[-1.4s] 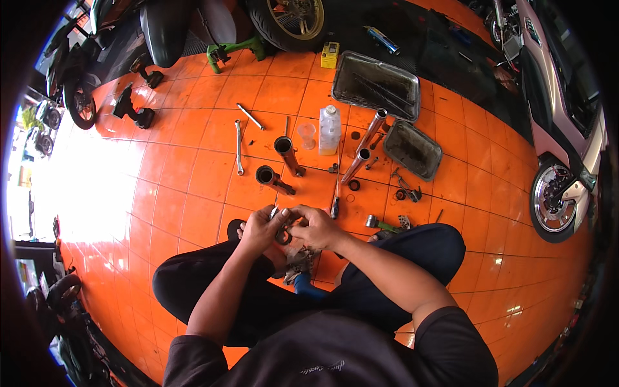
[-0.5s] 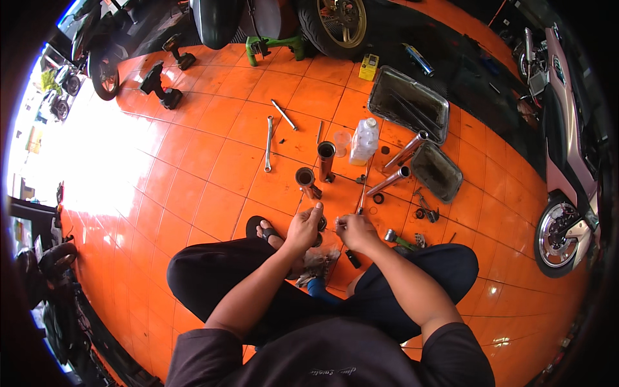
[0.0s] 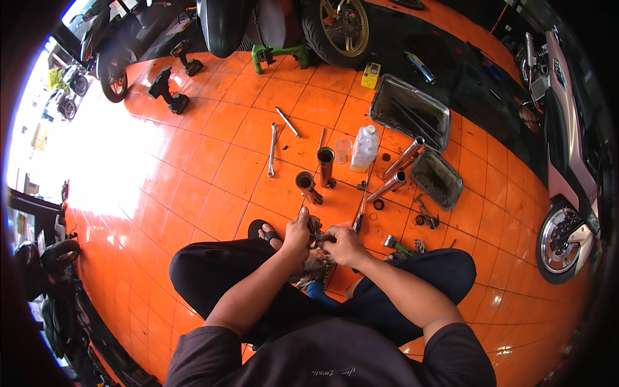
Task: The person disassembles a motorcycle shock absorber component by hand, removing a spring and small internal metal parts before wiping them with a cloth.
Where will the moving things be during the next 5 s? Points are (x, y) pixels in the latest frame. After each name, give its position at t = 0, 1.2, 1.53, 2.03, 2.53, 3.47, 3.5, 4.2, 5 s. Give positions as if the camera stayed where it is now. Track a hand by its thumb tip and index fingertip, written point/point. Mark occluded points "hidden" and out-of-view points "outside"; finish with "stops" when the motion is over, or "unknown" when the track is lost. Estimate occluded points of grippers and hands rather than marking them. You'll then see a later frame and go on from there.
dark outer fork tube: (309, 188) (309, 188) (309, 188) (309, 188) (308, 188) (316, 187) (316, 187) (316, 198) hidden
black rubber oil seal ring: (314, 225) (332, 211) (332, 212) (339, 212) (338, 209) (308, 183) (309, 183) (314, 195) hidden
left hand: (304, 209)/(315, 219) (312, 216)/(321, 227) (323, 224)/(324, 234) (326, 217)/(327, 219) (316, 213)/(307, 203) (320, 193)/(311, 176) (320, 193)/(312, 177) (317, 204)/(313, 188) (320, 211)/(317, 188)
right hand: (322, 241)/(323, 240) (337, 213)/(337, 212) (336, 213)/(337, 212) (340, 210)/(335, 206) (339, 208)/(332, 201) (313, 177)/(313, 171) (314, 177)/(314, 171) (241, 169)/(250, 124) (268, 194)/(276, 164)

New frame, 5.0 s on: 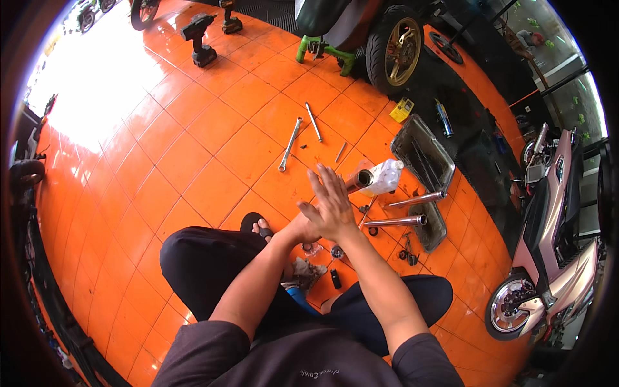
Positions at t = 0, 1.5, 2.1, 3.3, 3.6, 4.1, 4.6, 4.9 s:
black deep socket: (336, 279) (341, 209) (339, 209) (340, 207) (344, 208) (330, 263) (326, 273) (317, 282)
left hand: (334, 225)/(337, 202) (333, 222)/(327, 205) (333, 222)/(327, 205) (332, 221)/(328, 204) (328, 219)/(327, 204) (334, 223)/(325, 199) (329, 236)/(319, 180) (290, 226)/(283, 180)
right hand: (302, 198)/(317, 169) (339, 216)/(340, 198) (335, 218)/(338, 199) (336, 217)/(342, 198) (339, 217)/(349, 199) (332, 273)/(331, 255) (333, 283)/(333, 271) (323, 294)/(324, 285)

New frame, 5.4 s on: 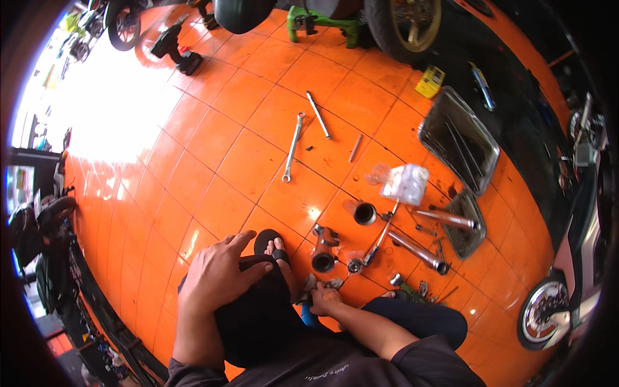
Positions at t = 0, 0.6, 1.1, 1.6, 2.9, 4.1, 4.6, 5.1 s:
dirty cloth rag: (313, 286) (325, 367) outside hidden hidden outside outside hidden
left hand: (267, 267)/(249, 235) (296, 335)/(310, 330) unknown
right hand: (312, 308)/(313, 293) (336, 372)/(329, 358) unknown

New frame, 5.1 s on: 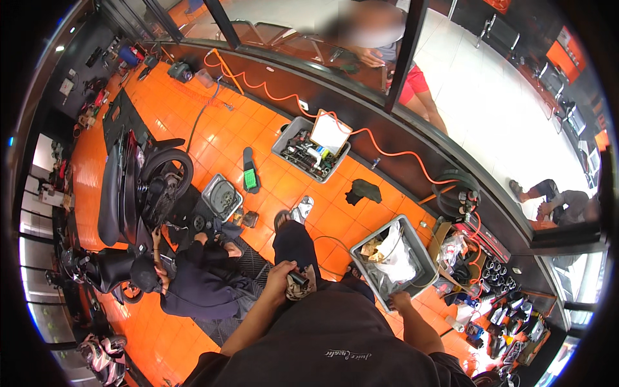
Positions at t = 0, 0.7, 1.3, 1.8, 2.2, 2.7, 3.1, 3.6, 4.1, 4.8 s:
black deep socket: (299, 277) (281, 213) (294, 221) (289, 217) (289, 217) (281, 186) (295, 236) (283, 293) (254, 316) (198, 373)
dirty cloth rag: (301, 285) (276, 218) (291, 223) (285, 218) (285, 219) (278, 187) (295, 236) (282, 299) (252, 323) (200, 376)
steel socket driver with shaft: hidden hidden hidden (304, 175) (307, 170) (296, 175) (312, 216) (295, 260) (250, 288) (188, 358)
left hand: (294, 261)/(295, 267) (279, 206)/(280, 209) (294, 214)/(295, 221) (291, 212)/(292, 217) (292, 212)/(292, 216) (287, 178)/(291, 170) (299, 218)/(300, 206) (280, 272)/(274, 257) (243, 303)/(239, 291) (191, 366)/(189, 362)
right hand: (390, 293)/(390, 296) (312, 220)/(317, 221) (302, 171)/(309, 173) (300, 172)/(310, 174) (303, 170)/(310, 171) (298, 172)/(296, 174) (336, 213)/(336, 222) (320, 252)/(318, 250) (277, 274)/(273, 273) (186, 346)/(184, 345)

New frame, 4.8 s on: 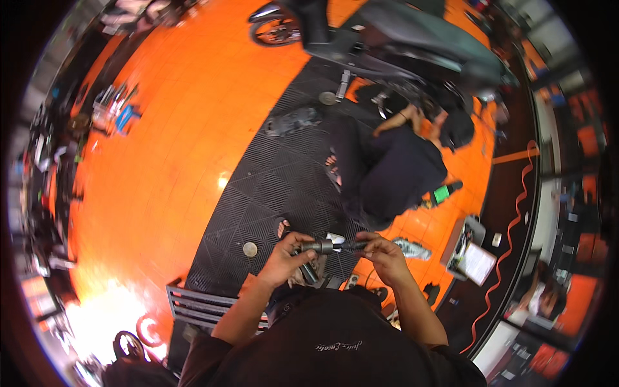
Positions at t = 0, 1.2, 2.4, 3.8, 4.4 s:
black deep socket: (309, 274) (142, 144) hidden hidden hidden
dirty cloth rag: (303, 277) (193, 178) (102, 149) (107, 126) (117, 126)
steel socket driver with shaft: (330, 247) (148, 126) (76, 130) (87, 117) (93, 125)
left hand: (316, 255)/(315, 243) (136, 133)/(140, 134) (68, 132)/(71, 134) (84, 120)/(86, 120) (90, 122)/(91, 125)
right hand: (368, 252)/(364, 244) (156, 122)/(156, 120) (80, 130)/(83, 129) (88, 115)/(91, 116) (96, 122)/(98, 124)

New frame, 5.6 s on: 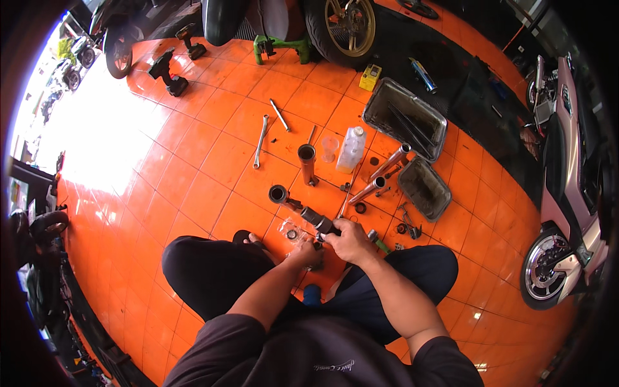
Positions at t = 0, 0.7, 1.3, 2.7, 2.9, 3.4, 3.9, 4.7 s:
steel socket driver with shaft: (322, 223) (313, 255) (298, 262) (300, 246) (298, 249) (302, 248) (299, 246) (322, 263)
left hand: (323, 251)/(315, 242) (308, 266)/(306, 250) (296, 254)/(298, 247) (299, 239)/(300, 231) (296, 237)/(298, 232) (295, 234)/(296, 233) (289, 227)/(293, 230) (294, 247)/(299, 236)
right hand: (327, 234)/(328, 231) (318, 261)/(311, 245) (305, 268)/(300, 246) (304, 261)/(298, 252) (302, 262)/(295, 259) (305, 262)/(300, 255) (308, 249)/(303, 251) (311, 238)/(301, 242)

